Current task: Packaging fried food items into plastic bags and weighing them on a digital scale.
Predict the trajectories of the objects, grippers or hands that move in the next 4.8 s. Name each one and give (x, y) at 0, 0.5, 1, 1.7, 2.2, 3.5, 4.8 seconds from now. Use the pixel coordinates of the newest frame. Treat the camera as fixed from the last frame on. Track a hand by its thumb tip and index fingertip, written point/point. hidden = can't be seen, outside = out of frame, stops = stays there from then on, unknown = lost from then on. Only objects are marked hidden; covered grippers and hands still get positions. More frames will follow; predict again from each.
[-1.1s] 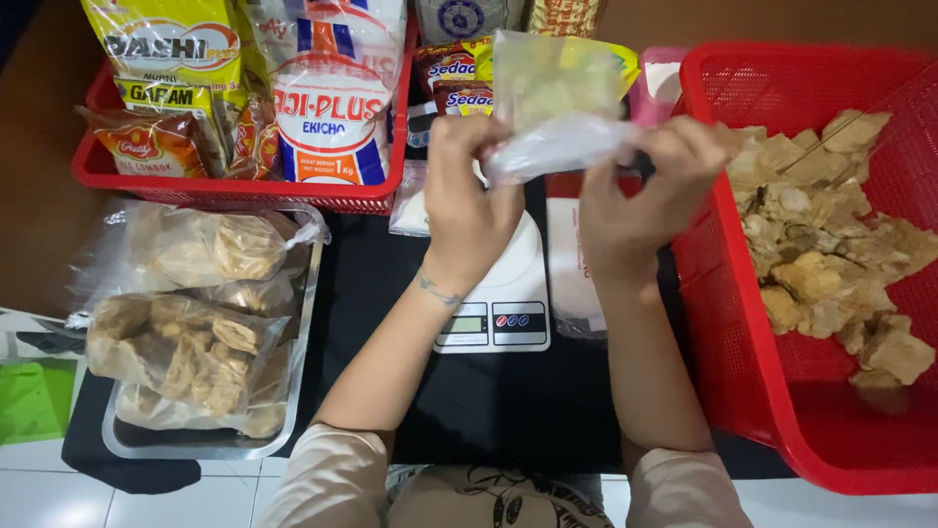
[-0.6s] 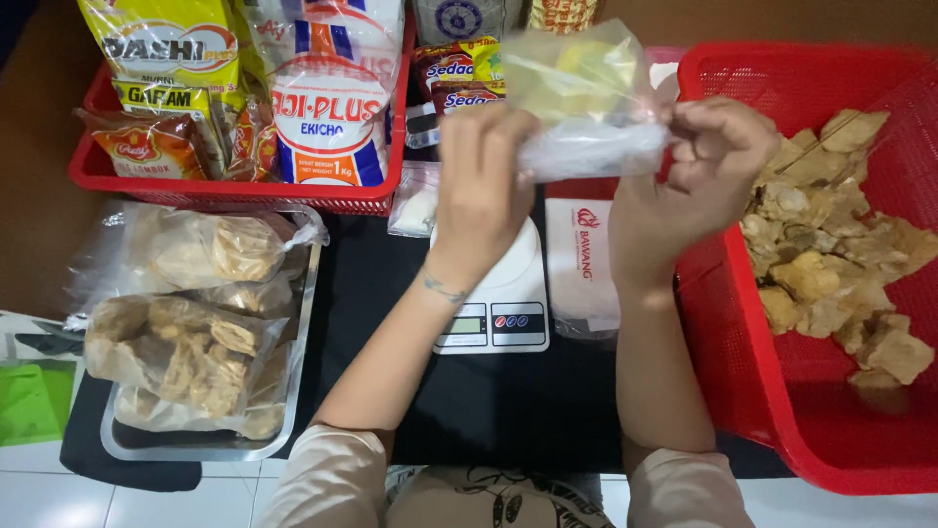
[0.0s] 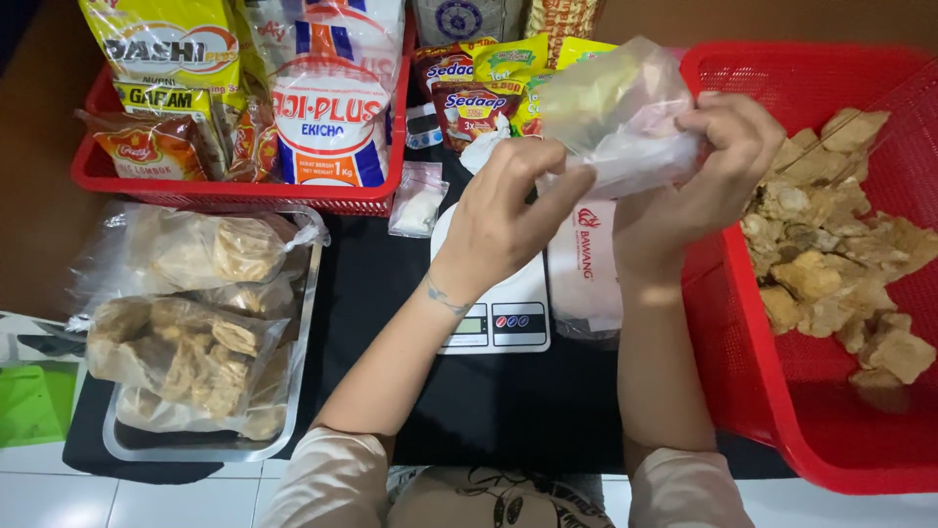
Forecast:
clear plastic bag: (616, 125) (585, 82) (586, 138) (536, 144) (540, 132) (532, 115) (496, 221)
left hand: (568, 172)/(573, 161) (517, 120)/(511, 101) (542, 169)/(538, 126) (506, 139)/(467, 76) (479, 145)/(488, 88) (491, 127)/(521, 101) (476, 234)/(491, 206)
right hand: (659, 109)/(687, 119) (644, 108)/(646, 97) (615, 109)/(649, 80) (570, 184)/(609, 121) (582, 138)/(593, 111) (557, 152)/(556, 100) (508, 227)/(504, 206)

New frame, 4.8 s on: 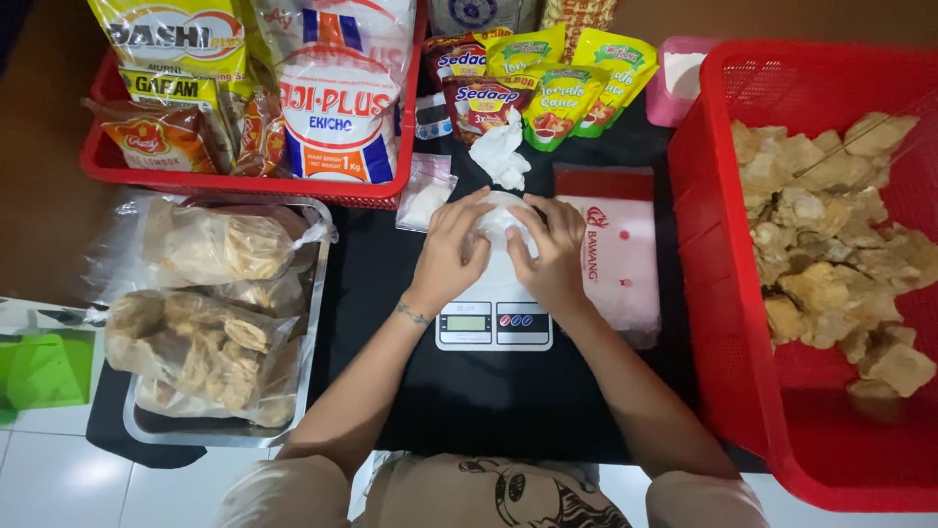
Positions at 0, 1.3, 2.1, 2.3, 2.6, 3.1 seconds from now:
right hand: (512, 230)/(509, 209) (529, 224)/(536, 195) (868, 412)/(879, 404) outside (856, 229)/(877, 205) (799, 250)/(843, 235)

